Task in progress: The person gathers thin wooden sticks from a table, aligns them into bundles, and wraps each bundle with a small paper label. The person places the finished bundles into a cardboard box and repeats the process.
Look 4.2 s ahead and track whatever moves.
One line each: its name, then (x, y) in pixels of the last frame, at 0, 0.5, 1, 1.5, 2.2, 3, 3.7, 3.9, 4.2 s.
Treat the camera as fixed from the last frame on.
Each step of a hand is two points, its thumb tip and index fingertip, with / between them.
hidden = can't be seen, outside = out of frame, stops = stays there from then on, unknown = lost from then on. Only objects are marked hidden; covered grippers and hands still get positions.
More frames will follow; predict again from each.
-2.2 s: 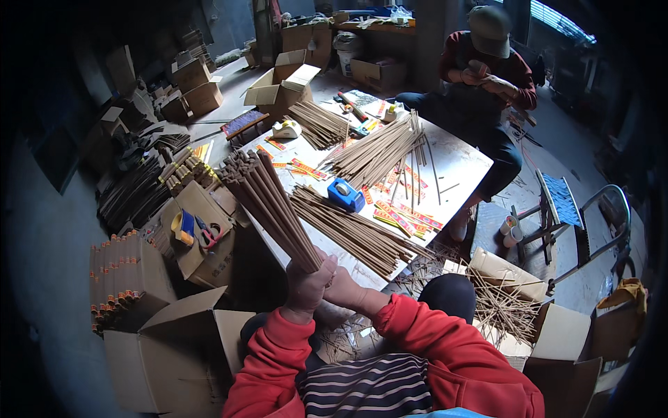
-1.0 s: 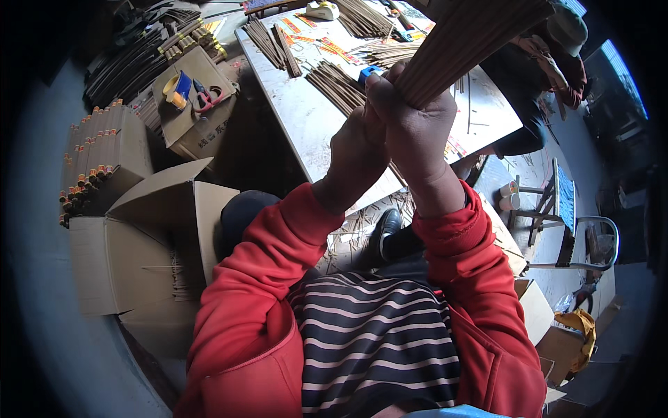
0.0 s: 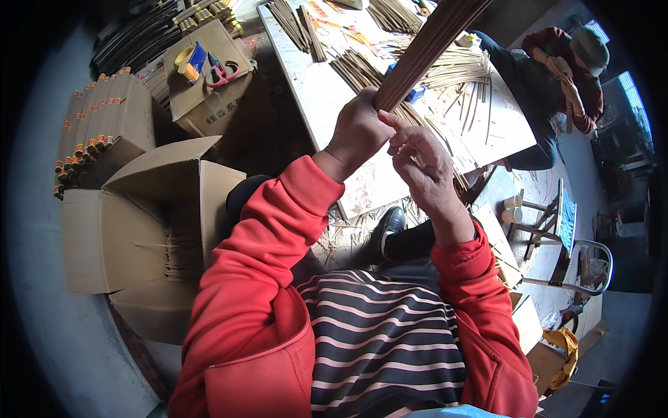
bundle of thin brown sticks: (402, 82) (448, 93) (438, 103) (484, 121) (458, 112) (491, 135) (368, 121) stops
left hand: (390, 116)/(386, 111) (414, 136)/(417, 116) (403, 150)/(402, 125) (426, 183)/(429, 166) (433, 154)/(419, 125) (429, 187)/(425, 151) (378, 162)/(370, 145) stops
right hand: (403, 158)/(397, 149) (440, 105)/(443, 66) (398, 102)/(410, 103) (460, 122)/(467, 126) (429, 102)/(435, 121) (477, 126)/(478, 144) (439, 122)/(447, 127) (435, 127)/(444, 129) (437, 119)/(442, 121)

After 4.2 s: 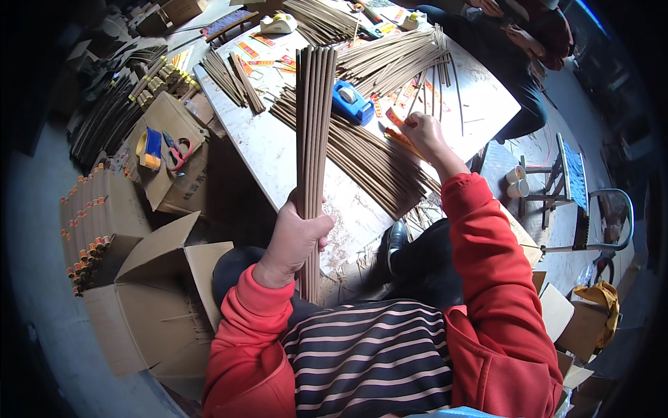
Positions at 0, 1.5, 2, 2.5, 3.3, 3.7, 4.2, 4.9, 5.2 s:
bundle of thin brown sticks: (311, 178) (316, 181) (319, 188) (339, 207) (351, 234) (354, 240) (364, 250) stops
red and yellow paper label: (397, 119) (398, 142) (405, 137) (355, 224) (336, 259) (341, 259) (342, 277) (353, 284) (353, 285)
left hand: (332, 218)/(323, 201) (338, 226)/(326, 207) (344, 231)/(332, 213) (351, 249)/(342, 225) (359, 279)/(349, 255) (362, 282)/(355, 261) (371, 305)/(376, 288) (336, 269)/(372, 282) (330, 266)/(367, 280)
right hand: (400, 126)/(407, 125) (391, 120)/(393, 127) (406, 112)/(405, 114) (371, 225)/(372, 229) (344, 273)/(363, 267) (344, 272)/(362, 259) (348, 282)/(349, 257) (356, 291)/(353, 265) (357, 292)/(351, 264)

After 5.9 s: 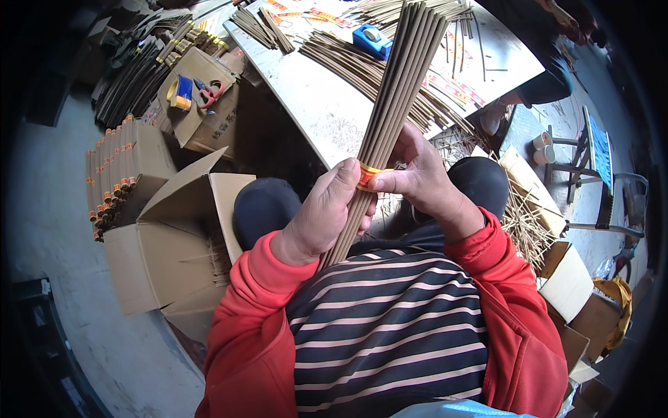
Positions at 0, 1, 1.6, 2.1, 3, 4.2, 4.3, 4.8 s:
bundle of thin brown sticks: (380, 141) (387, 145) (416, 168) (419, 163) (413, 145) (395, 129) stops
red and yellow paper label: (369, 178) (377, 180) (392, 201) (396, 196) (390, 167) (383, 146) (383, 145) (377, 149)
left hand: (347, 154)/(379, 178) (363, 167)/(375, 146) (378, 184)/(362, 150) (382, 176)/(408, 198) (377, 175)/(381, 144) (364, 161)/(371, 117) (363, 161)/(370, 117) (373, 171)/(370, 119)
right hand: (369, 181)/(375, 137) (378, 184)/(363, 177) (405, 213)/(381, 182) (407, 217)/(388, 163) (397, 148)/(395, 162) (379, 148)/(381, 144) (379, 149)/(381, 142) (383, 153)/(385, 133)

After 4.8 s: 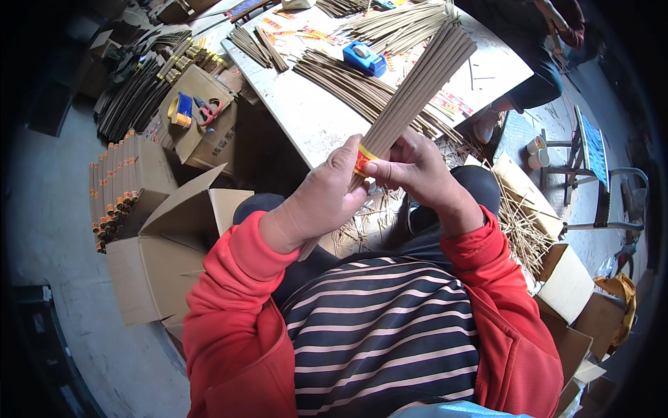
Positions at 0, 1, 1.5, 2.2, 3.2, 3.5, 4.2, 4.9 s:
bundle of thin brown sticks: (380, 139) (329, 97) (300, 83) (307, 88) (302, 94) (304, 92) (305, 93) (310, 91)
red and yellow paper label: (364, 162) (326, 122) (302, 102) (308, 107) (304, 106) (306, 104) (306, 104) (311, 105)
small piece of clear tape: hidden hidden hidden hidden (358, 55) (305, 101) (312, 104) (317, 107)
left hand: (361, 183)/(356, 134) (315, 115)/(338, 123) (293, 98)/(310, 106) (299, 101)/(317, 110) (296, 102)/(312, 105) (298, 101)/(313, 105) (301, 103)/(317, 107) (304, 105)/(319, 108)
right hand: (368, 165)/(371, 147) (325, 118)/(337, 114) (375, 63)/(382, 65) (388, 61)/(390, 65) (359, 50)/(362, 56) (309, 105)/(312, 102) (315, 107)/(322, 102) (317, 108)/(333, 109)

